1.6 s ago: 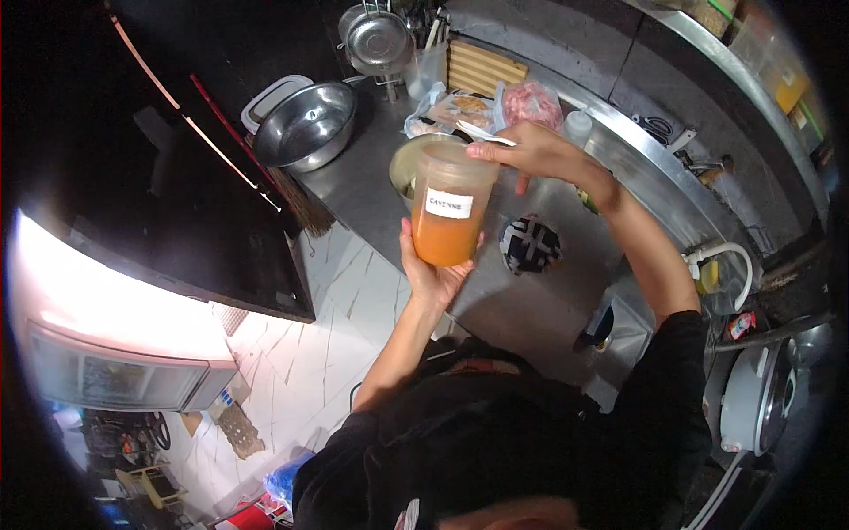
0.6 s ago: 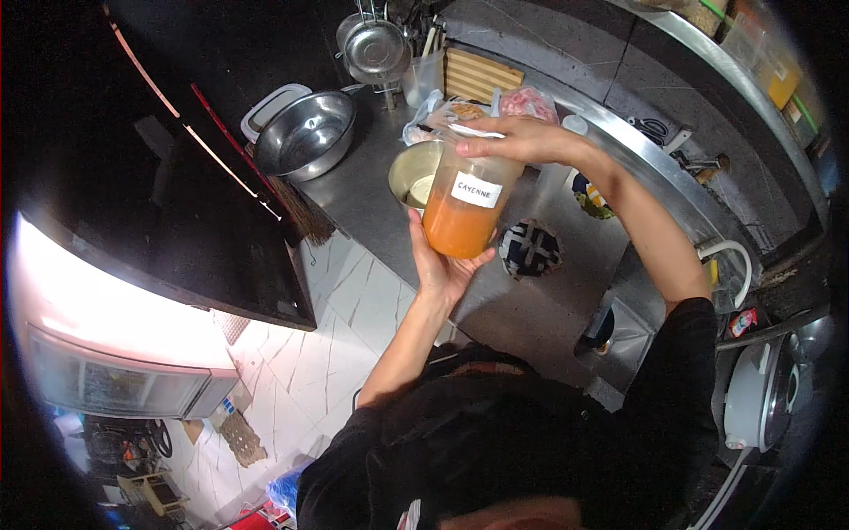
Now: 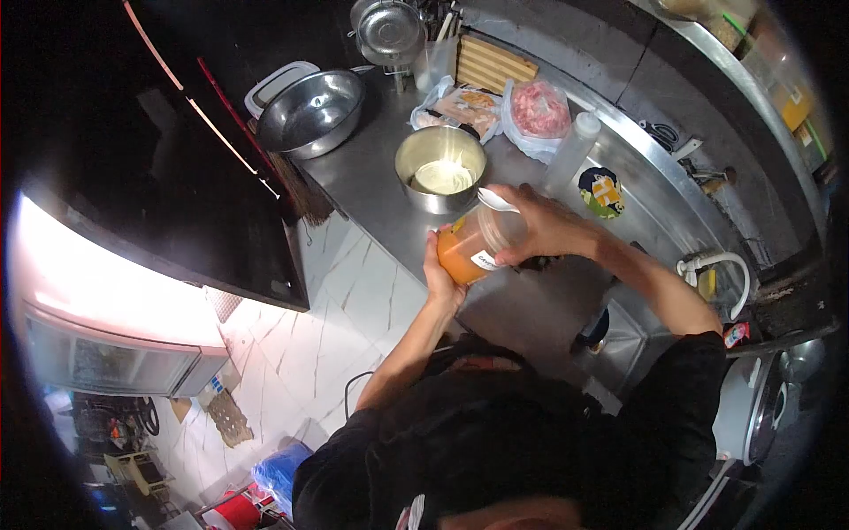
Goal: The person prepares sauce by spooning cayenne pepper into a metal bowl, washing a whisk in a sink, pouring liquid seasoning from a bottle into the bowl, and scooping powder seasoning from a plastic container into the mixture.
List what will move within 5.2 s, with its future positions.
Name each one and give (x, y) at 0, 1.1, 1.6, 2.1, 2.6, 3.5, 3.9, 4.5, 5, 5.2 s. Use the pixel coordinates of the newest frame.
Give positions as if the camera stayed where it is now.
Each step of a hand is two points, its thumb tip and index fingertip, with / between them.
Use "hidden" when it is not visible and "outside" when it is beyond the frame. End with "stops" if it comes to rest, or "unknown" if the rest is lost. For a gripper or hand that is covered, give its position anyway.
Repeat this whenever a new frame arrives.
plastic jar of cayenne pepper: (475, 245) (466, 256) (451, 257) (435, 273) (381, 261) (326, 178) (333, 177) (345, 177) (351, 172) (352, 171)
translucent round jar lid: (501, 221) (497, 241) (490, 221) (479, 241) (328, 110) stops
white plastic spork: (497, 201) (496, 222) (488, 227) (494, 221) (477, 204) (328, 152) (337, 161) (335, 135) (354, 158) (358, 163)
left hand: (428, 232)/(452, 226) (426, 237)/(456, 239) (423, 237)/(456, 246) (427, 244)/(453, 238) (357, 239)/(385, 230) (292, 172)/(320, 167) (299, 169)/(329, 167) (313, 168)/(341, 158) (317, 163)/(345, 156) (317, 166)/(347, 160)
right hand: (503, 263)/(492, 189) (484, 269)/(494, 212) (512, 256)/(480, 203) (493, 251)/(491, 252) (483, 222)/(487, 209) (335, 161)/(341, 150) (347, 159)/(344, 153) (350, 144)/(350, 135) (362, 158)/(363, 153) (367, 156)/(364, 158)

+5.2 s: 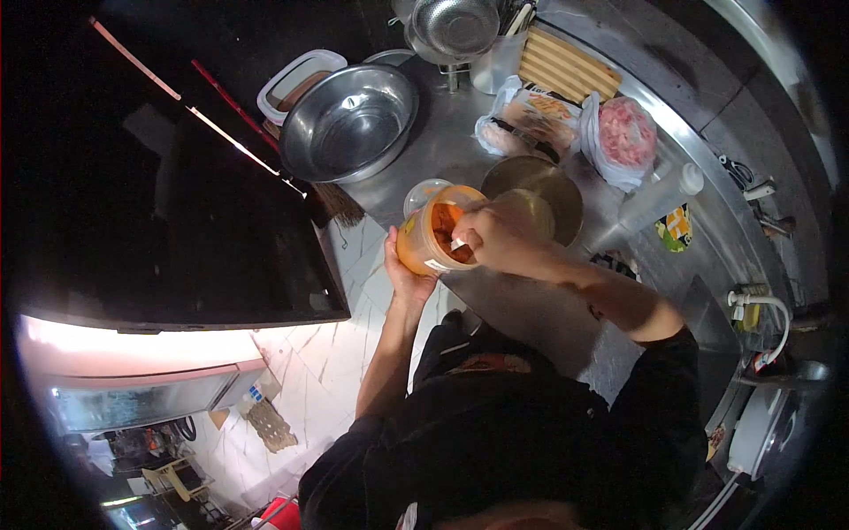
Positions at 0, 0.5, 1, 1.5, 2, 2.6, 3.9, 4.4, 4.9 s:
plastic jar of cayenne pepper: (435, 235) (430, 243) (425, 238) (416, 243) (424, 231) (423, 237) (426, 228) (395, 250) (398, 248)
white plastic spork: (456, 244) (454, 220) (434, 250) (414, 227) (450, 239) (434, 216) (560, 176) (560, 200) (560, 200)
left hand: (387, 230)/(425, 217) (387, 235)/(420, 214) (385, 234)/(416, 212) (377, 242)/(411, 218) (377, 236)/(415, 221) (379, 239)/(418, 218) (385, 236)/(421, 224) (367, 264)/(401, 244) (369, 261)/(404, 242)
right hand: (470, 237)/(464, 234) (474, 222)/(467, 214) (447, 245)/(445, 236) (442, 235)/(436, 226) (461, 229)/(458, 223) (466, 221)/(462, 206) (589, 177)/(586, 172) (581, 199)/(583, 196) (578, 202)/(577, 198)

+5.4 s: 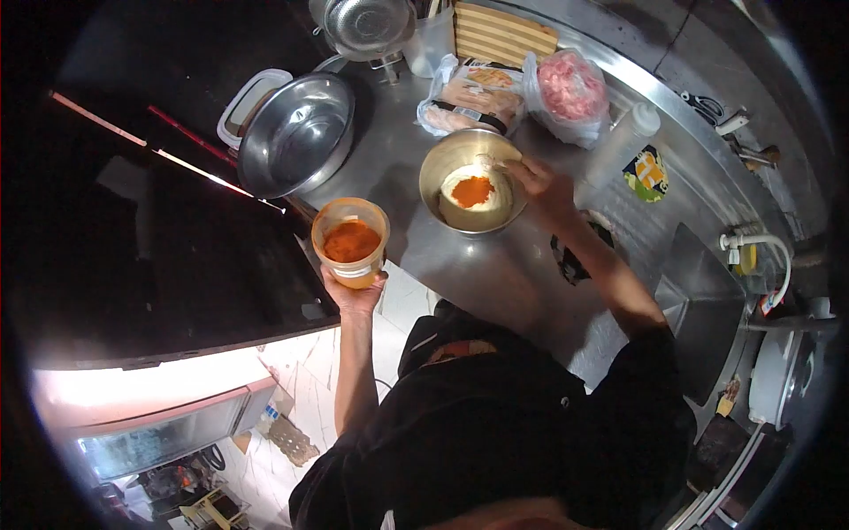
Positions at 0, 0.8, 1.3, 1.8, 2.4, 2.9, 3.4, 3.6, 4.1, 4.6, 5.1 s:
plastic jar of cayenne pepper: (352, 244) (379, 250) (385, 244) (370, 240) (369, 244) (378, 246) (374, 246) (364, 256) (369, 240) (362, 258) (337, 237)
translucent round jar lid: (358, 194) (358, 194) (358, 194) (358, 194) (358, 194) (358, 194) (358, 194) (358, 194) (399, 183) (351, 229) (333, 201)
white plastic spork: (494, 163) (365, 236) (385, 237) (477, 162) (453, 149) (362, 254) (351, 255) (329, 264) (329, 264) hidden hidden
left hand: (322, 260)/(357, 235) (339, 252)/(367, 229) (335, 248)/(372, 228) (334, 251)/(364, 231) (335, 255)/(366, 236) (345, 250)/(377, 231) (339, 253)/(368, 226) (336, 261)/(367, 236) (331, 250)/(368, 230) (339, 241)/(377, 235) (314, 225)/(352, 210)
right hand: (521, 179)/(511, 165) (408, 229)/(404, 220) (431, 222)/(423, 215) (519, 161)/(511, 154) (498, 145)/(489, 138) (388, 248)/(381, 234) (377, 258)/(375, 246) (378, 227)/(373, 197) (386, 212)/(390, 184) (364, 270)/(328, 233) (345, 273)/(300, 222)

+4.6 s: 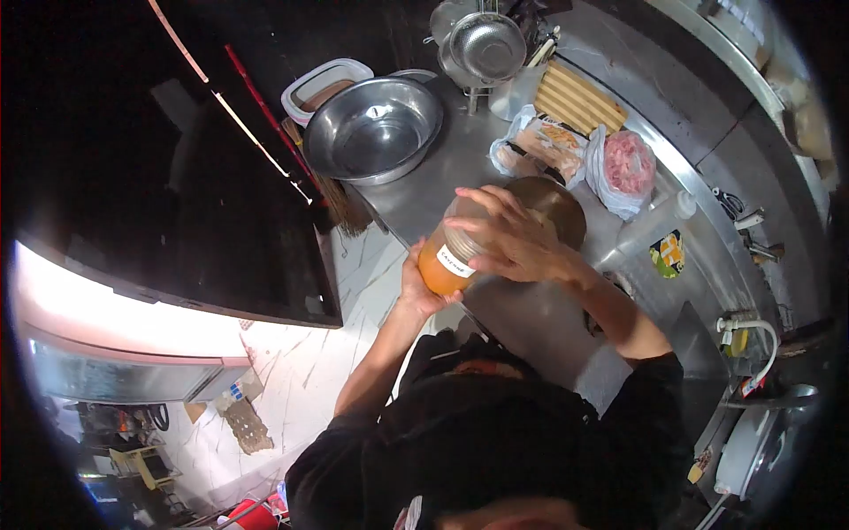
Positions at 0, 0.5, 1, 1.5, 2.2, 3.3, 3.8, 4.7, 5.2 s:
plastic jar of cayenne pepper: (452, 257) (444, 230) (538, 212) (649, 284) (764, 402) hidden hidden hidden hidden
translucent round jar lid: (471, 225) (480, 190) (611, 215) (719, 313) hidden hidden hidden hidden hidden
left hand: (419, 238)/(455, 243) (410, 213)/(446, 213) (484, 180)/(518, 181) (607, 230)/(630, 248) (743, 348)/(752, 358) (691, 341)/(695, 327) (690, 336)/(691, 326) (635, 467)/(641, 463) outside
right hand: (471, 265)/(453, 222) (459, 262)/(445, 200) (546, 250)/(582, 167) (652, 325)/(706, 266) (764, 426)/(807, 388) unknown

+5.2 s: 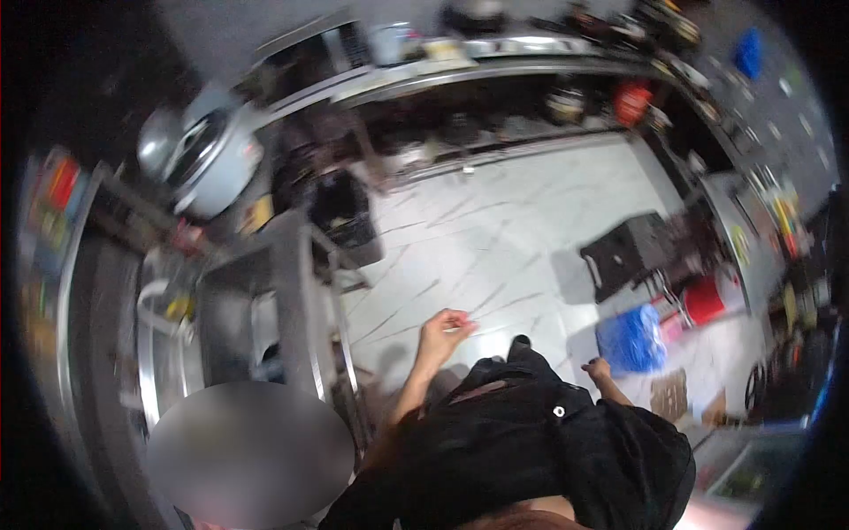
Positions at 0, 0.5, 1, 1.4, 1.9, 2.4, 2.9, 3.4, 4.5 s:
glass bottle of amber liquid: hidden hidden hidden hidden hidden hidden (664, 7) (667, 7) (681, 34)
left hand: (473, 326)/(466, 319) (483, 301)/(471, 301) (525, 185)/(522, 191) (620, 120)/(618, 123) (665, 76)/(665, 78) (665, 9)/(664, 7) (667, 2)/outside outside/(668, 1) (675, 20)/(676, 22)
right hand: (580, 367)/(589, 365) (623, 335)/(627, 337) (629, 247)/(626, 255) (636, 214)/(635, 218) (674, 153)/(674, 154) (677, 95)/(678, 94) (692, 60)/(691, 60) (694, 61)/(692, 61) (686, 40)/(687, 34)

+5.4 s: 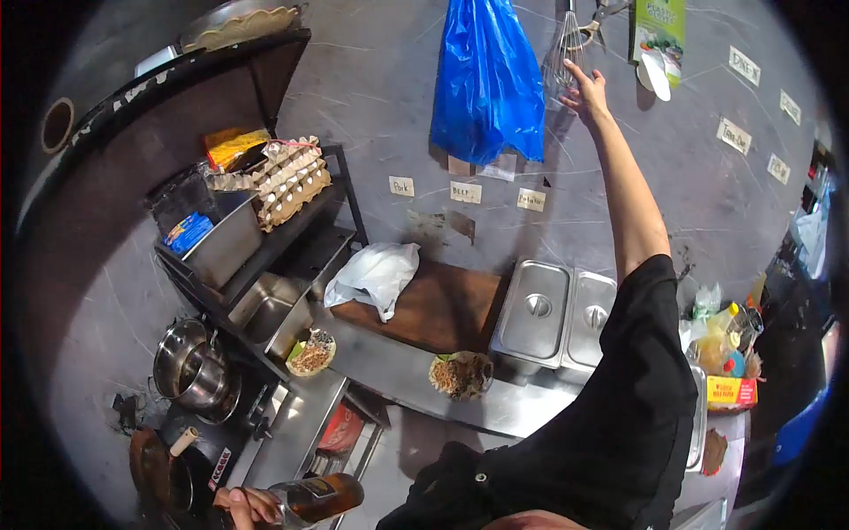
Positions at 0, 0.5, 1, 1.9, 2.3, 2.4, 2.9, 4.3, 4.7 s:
glass bottle of amber liquid: (305, 501) (333, 497) (327, 517) outside hidden hidden hidden hidden hidden
metal wire whisk: (568, 50) (564, 20) (570, 5) (145, 394) hidden hidden hidden hidden hidden
left hand: (230, 497)/(251, 511) (263, 489)/(279, 510) (261, 509)/(266, 517) unknown
right hand: (560, 63)/(593, 71) (554, 24)/(564, 25) outside (127, 358)/(121, 406) unknown

